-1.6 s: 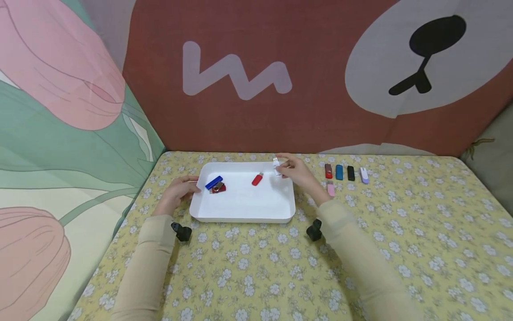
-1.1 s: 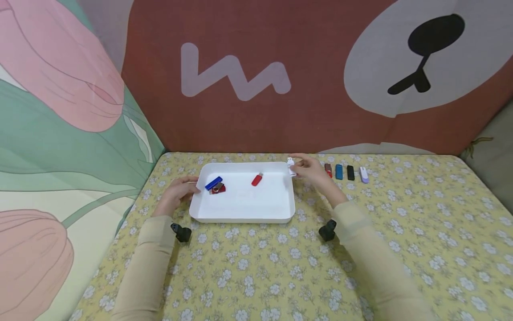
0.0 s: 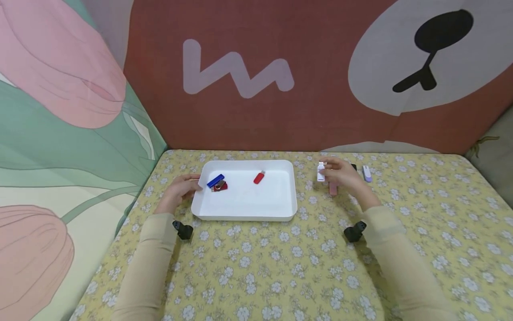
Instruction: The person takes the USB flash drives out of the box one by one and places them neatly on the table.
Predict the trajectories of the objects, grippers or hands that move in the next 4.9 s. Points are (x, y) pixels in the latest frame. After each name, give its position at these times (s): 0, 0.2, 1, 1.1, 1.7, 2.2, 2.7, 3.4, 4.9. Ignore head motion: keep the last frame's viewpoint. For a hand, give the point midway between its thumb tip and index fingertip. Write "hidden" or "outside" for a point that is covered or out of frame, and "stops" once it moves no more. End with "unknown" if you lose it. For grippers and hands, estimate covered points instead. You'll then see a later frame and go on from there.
white USB flash drive: (321, 172) (327, 172) (340, 176) (342, 177) (343, 184) (343, 186) stops
right hand: (322, 165) (329, 165) (342, 169) (343, 170) (346, 176) (347, 179) (347, 180) stops

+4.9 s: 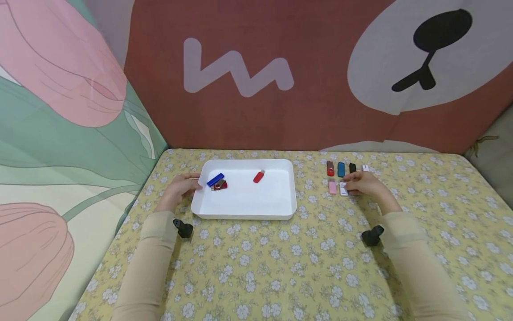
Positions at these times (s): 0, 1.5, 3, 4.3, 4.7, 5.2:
right hand: (346, 183) (305, 156) (263, 173) (260, 177) stops

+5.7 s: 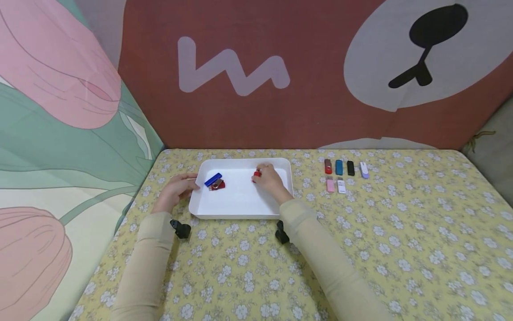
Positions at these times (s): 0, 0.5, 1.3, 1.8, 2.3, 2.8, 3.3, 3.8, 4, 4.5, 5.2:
red USB flash drive: (257, 174) (255, 178) (255, 177) (256, 178) (254, 177) (260, 175) (275, 175) (294, 173) (300, 173) (318, 172) (334, 175)
right hand: (256, 173) (256, 177) (255, 177) (255, 174) (254, 172) (260, 167) (275, 167) (294, 165) (301, 164) (320, 165) (337, 167)

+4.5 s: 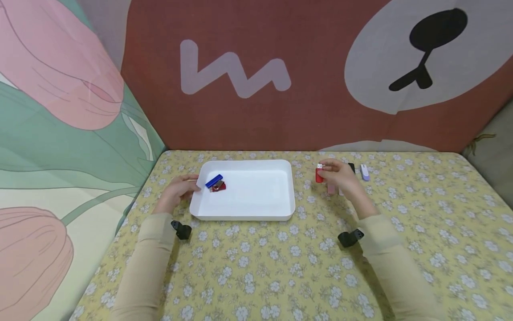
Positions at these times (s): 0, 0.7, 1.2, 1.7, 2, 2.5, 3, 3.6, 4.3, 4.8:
red USB flash drive: (319, 174) (335, 177) (346, 180) (352, 184) (354, 186) stops
right hand: (321, 167) (337, 169) (347, 172) (355, 177) (356, 180) (357, 182) stops

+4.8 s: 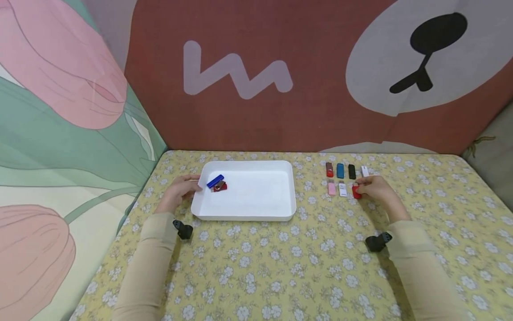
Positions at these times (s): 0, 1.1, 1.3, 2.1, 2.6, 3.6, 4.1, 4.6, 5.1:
right hand: (359, 186) (358, 180) (352, 177) (318, 172) (300, 170) (259, 182) (248, 184) (241, 185) (233, 187)

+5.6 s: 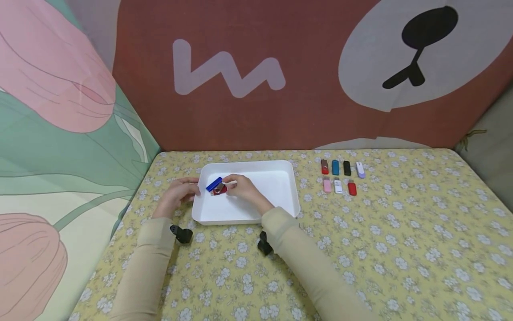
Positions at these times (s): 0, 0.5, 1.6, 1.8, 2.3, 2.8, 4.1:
dark red and metal swivel USB drive: (220, 190) (219, 190) (219, 192) (219, 192) (219, 192) (222, 180) (229, 175)
right hand: (226, 188) (224, 191) (222, 193) (222, 193) (225, 194) (228, 184) (232, 174)

